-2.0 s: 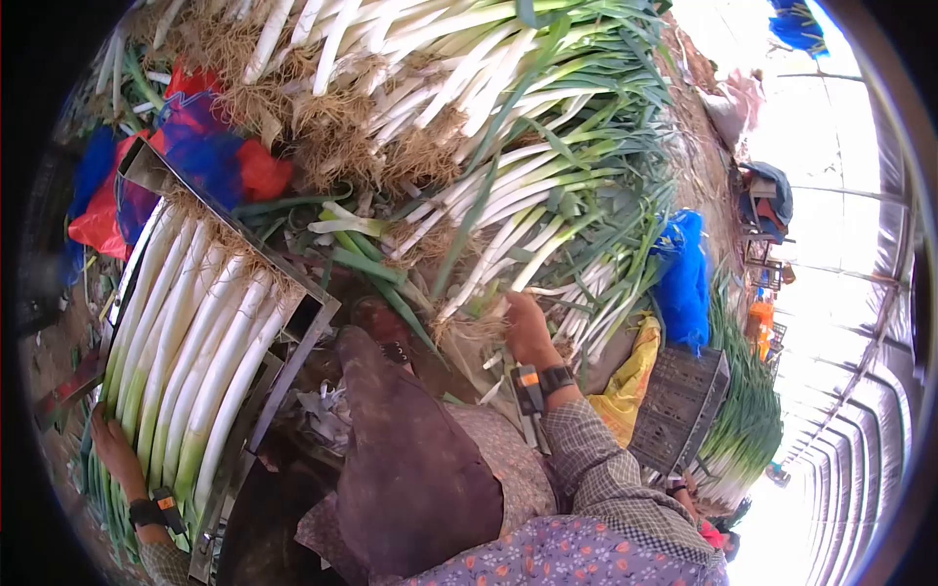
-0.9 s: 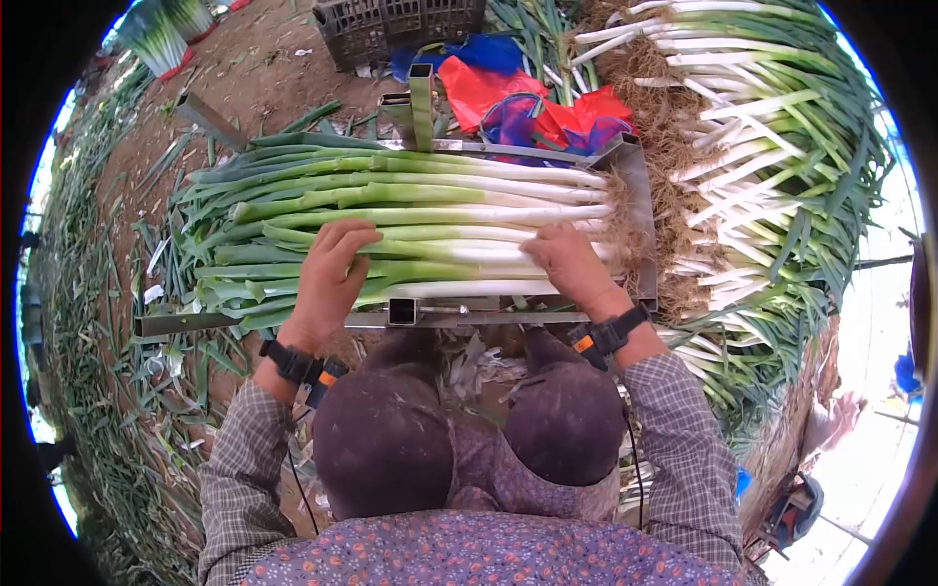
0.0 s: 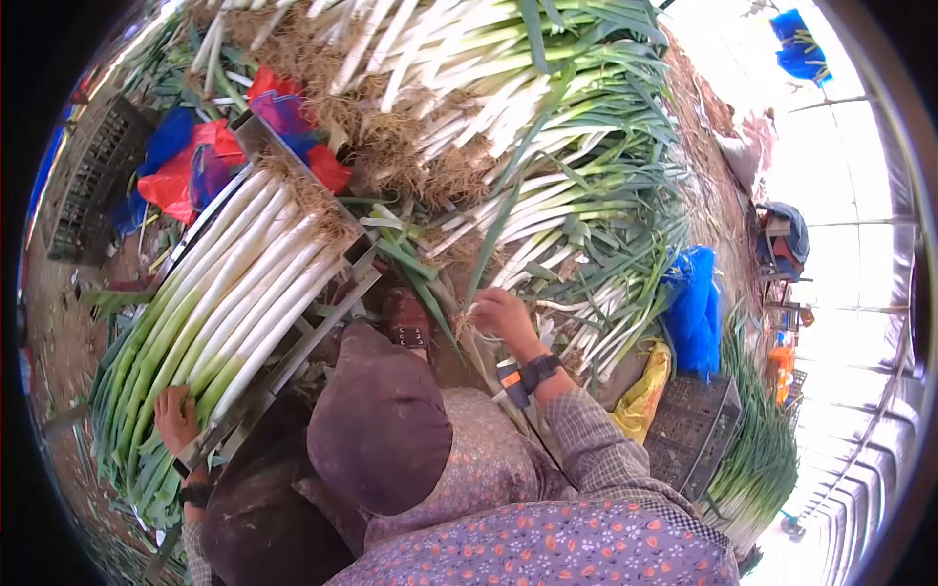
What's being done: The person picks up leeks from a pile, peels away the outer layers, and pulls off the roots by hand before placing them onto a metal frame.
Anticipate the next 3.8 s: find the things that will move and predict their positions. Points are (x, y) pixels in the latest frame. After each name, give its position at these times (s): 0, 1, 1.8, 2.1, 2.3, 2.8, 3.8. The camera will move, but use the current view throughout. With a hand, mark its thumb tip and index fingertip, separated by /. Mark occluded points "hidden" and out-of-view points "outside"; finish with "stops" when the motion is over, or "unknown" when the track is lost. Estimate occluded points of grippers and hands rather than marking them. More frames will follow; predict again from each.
leek with green leaves: hidden (576, 285) hidden (200, 358) (204, 356) (216, 352) (216, 352)
left hand: (186, 404)/(181, 391) (187, 402)/(181, 392) (193, 413)/(186, 392) (189, 421)/(182, 403) (175, 426)/(165, 415) (180, 399)/(169, 384) (171, 400)/(165, 383)
right hand: (478, 303)/(473, 300) (575, 287)/(553, 289) unknown

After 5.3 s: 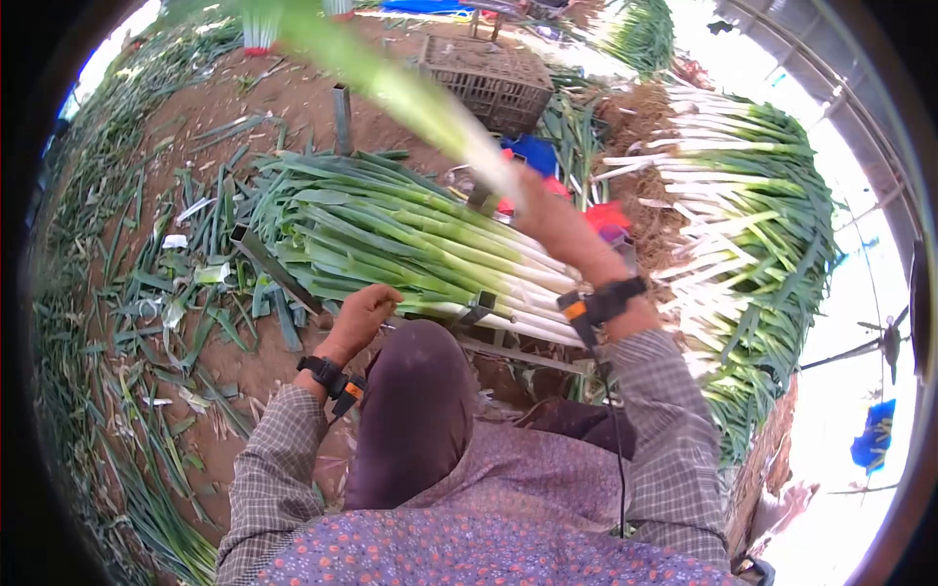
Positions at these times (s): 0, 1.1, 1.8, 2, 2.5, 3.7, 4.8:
leek with green leaves: (425, 110) (501, 263) hidden hidden hidden hidden hidden
leafless leek with a ragged top: hidden (657, 428) (627, 441) (651, 445) (770, 438) (129, 381) (330, 340)
left hand: (388, 304)/(396, 301) (449, 231)/(463, 220) (454, 253)/(461, 230) (450, 253)/(460, 230) (485, 224)/(498, 209) (51, 392)/(62, 395) (189, 280)/(222, 253)
right hand: (516, 222)/(518, 167) (673, 450)/(672, 444) (612, 436)/(621, 445) (646, 441)/(643, 442) (752, 434)/(752, 427) (359, 453)/(316, 418) (477, 458)/(462, 409)

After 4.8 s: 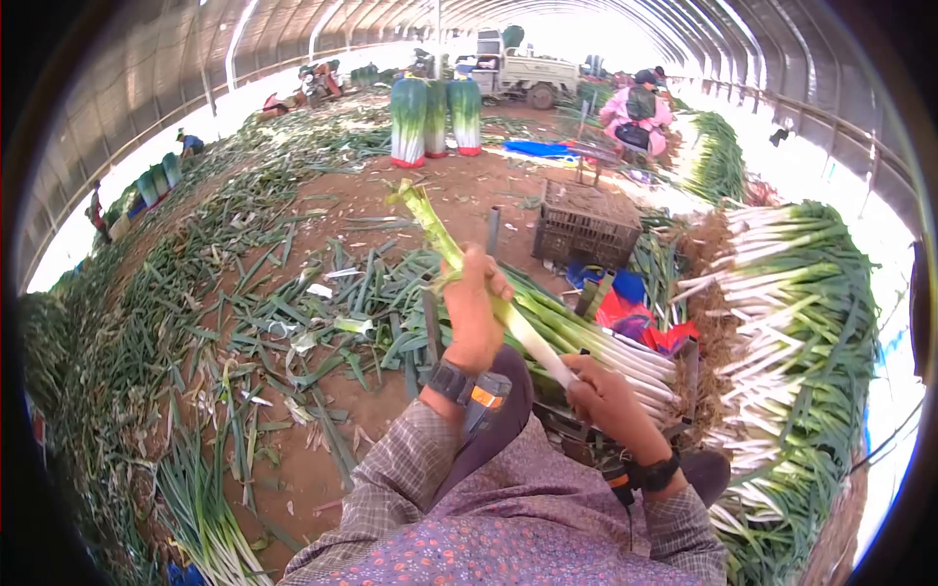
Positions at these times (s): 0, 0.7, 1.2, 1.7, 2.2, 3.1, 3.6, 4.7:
leafless leek with a ragged top: (506, 312) (711, 274) (604, 302) (587, 357) (605, 360) (614, 375) (614, 375) hidden
bunch of loose green leek leaves: (664, 479) (664, 479) (664, 479) (664, 479) (664, 479) (664, 479) (656, 480) (717, 503)
left hand: (465, 246)/(476, 247) (454, 344)/(453, 333) (555, 339)/(560, 329) (546, 345)/(557, 340) (569, 329)/(576, 318) (565, 331)/(569, 324) stops
right hand: (574, 388)/(568, 366) (730, 343)/(726, 330) (655, 351)/(653, 342) (633, 373)/(628, 368) (640, 371)/(639, 369) (672, 516)/(669, 518) (639, 499)/(642, 501) (730, 519)/(729, 514)

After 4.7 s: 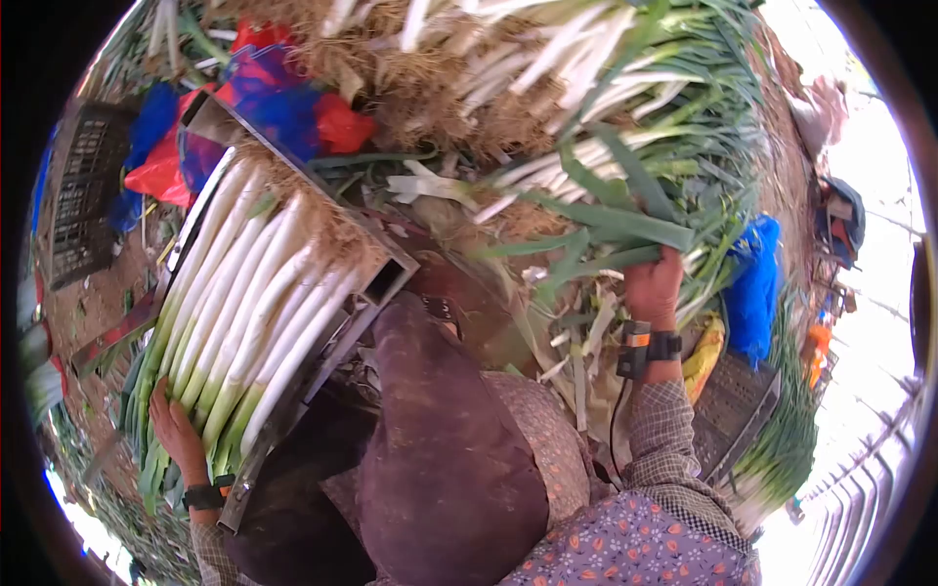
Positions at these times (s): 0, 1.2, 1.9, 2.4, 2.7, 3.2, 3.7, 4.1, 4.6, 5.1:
bunch of loose green leek leaves: (616, 227) (566, 306) (594, 243) (616, 194) (617, 219) (662, 193) (623, 261) (649, 261) (642, 225) (744, 261)
left hand: (172, 404)/(163, 380) (168, 401)/(158, 379) (164, 399)/(154, 381) (162, 396)/(146, 375) (172, 375)/(155, 361) (174, 360)/(158, 346) (176, 360)/(161, 344) (172, 362)/(159, 344) (172, 380)/(160, 362) (152, 398)/(146, 375)
right hand: (664, 226)/(650, 206) (560, 328)/(577, 314) (603, 252)/(608, 245) (610, 210)/(624, 192) (613, 238)/(630, 216) (661, 202)/(660, 190) (604, 281)/(613, 257) (649, 280)/(671, 265) (622, 235)/(637, 244) (725, 301)/(728, 297)

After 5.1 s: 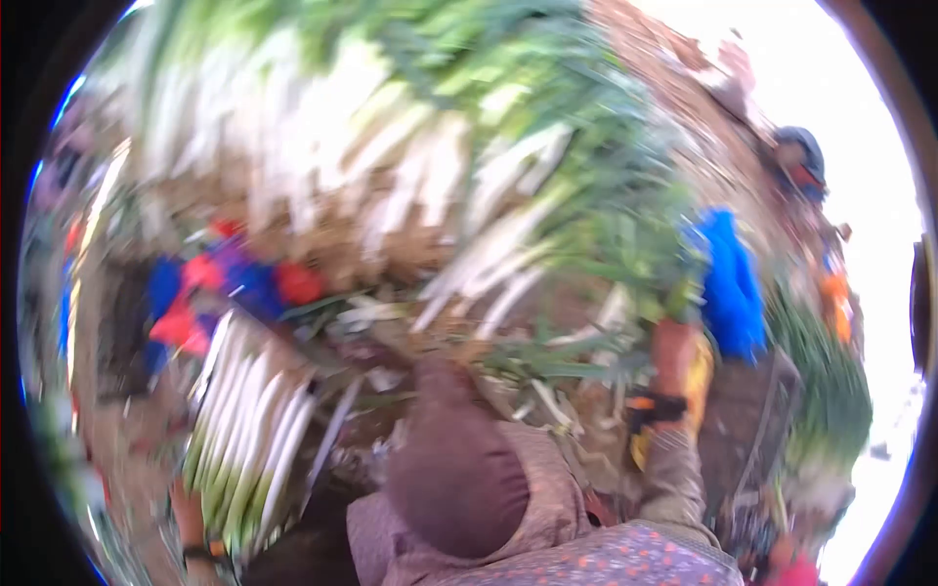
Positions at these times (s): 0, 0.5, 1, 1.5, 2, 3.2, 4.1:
bunch of loose green leek leaves: (652, 271) outside hidden hidden hidden hidden hidden
leek with long green leaves: hidden hidden hidden hidden (486, 258) (508, 240) (423, 204)
left hand: (193, 494)/(188, 475) outside outside outside/(226, 583) (215, 513)/(202, 501) (214, 503)/(201, 494) (216, 512)/(202, 503)
right hand: (653, 317)/(657, 311) (252, 532)/(242, 508) unknown

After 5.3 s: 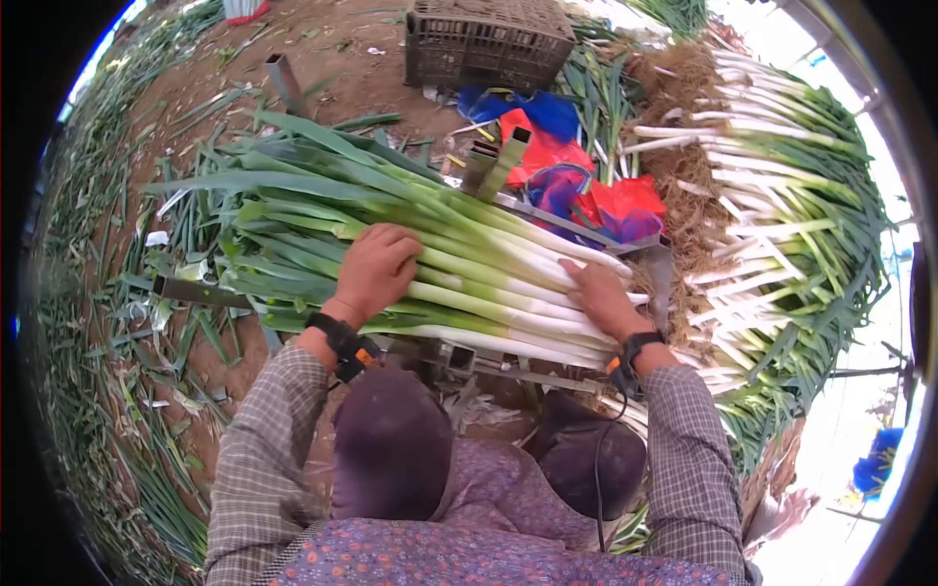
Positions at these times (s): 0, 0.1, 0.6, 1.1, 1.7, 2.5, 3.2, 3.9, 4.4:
leek with long green leaves: (462, 217) (472, 225) (473, 232) (490, 244) (490, 244) (490, 244) hidden hidden hidden
leek with a short green top: (654, 463) (654, 463) (654, 463) (654, 463) (622, 454) (778, 396) (516, 239) (529, 243) (529, 243)
left hand: (405, 264)/(415, 247) (412, 251)/(425, 234) (412, 242)/(423, 232) (419, 224)/(422, 212) (389, 200)/(388, 185) (451, 241)/(459, 227) (442, 190)/(461, 173) (443, 240)/(466, 219) (436, 230)/(444, 208)
right hand: (570, 296)/(563, 263) (571, 302)/(567, 267) (579, 299)/(571, 269) (743, 394)/(741, 380) (623, 441)/(618, 444) (783, 400)/(794, 375) (577, 275)/(559, 264) (747, 352)/(747, 332) (629, 438)/(625, 435)

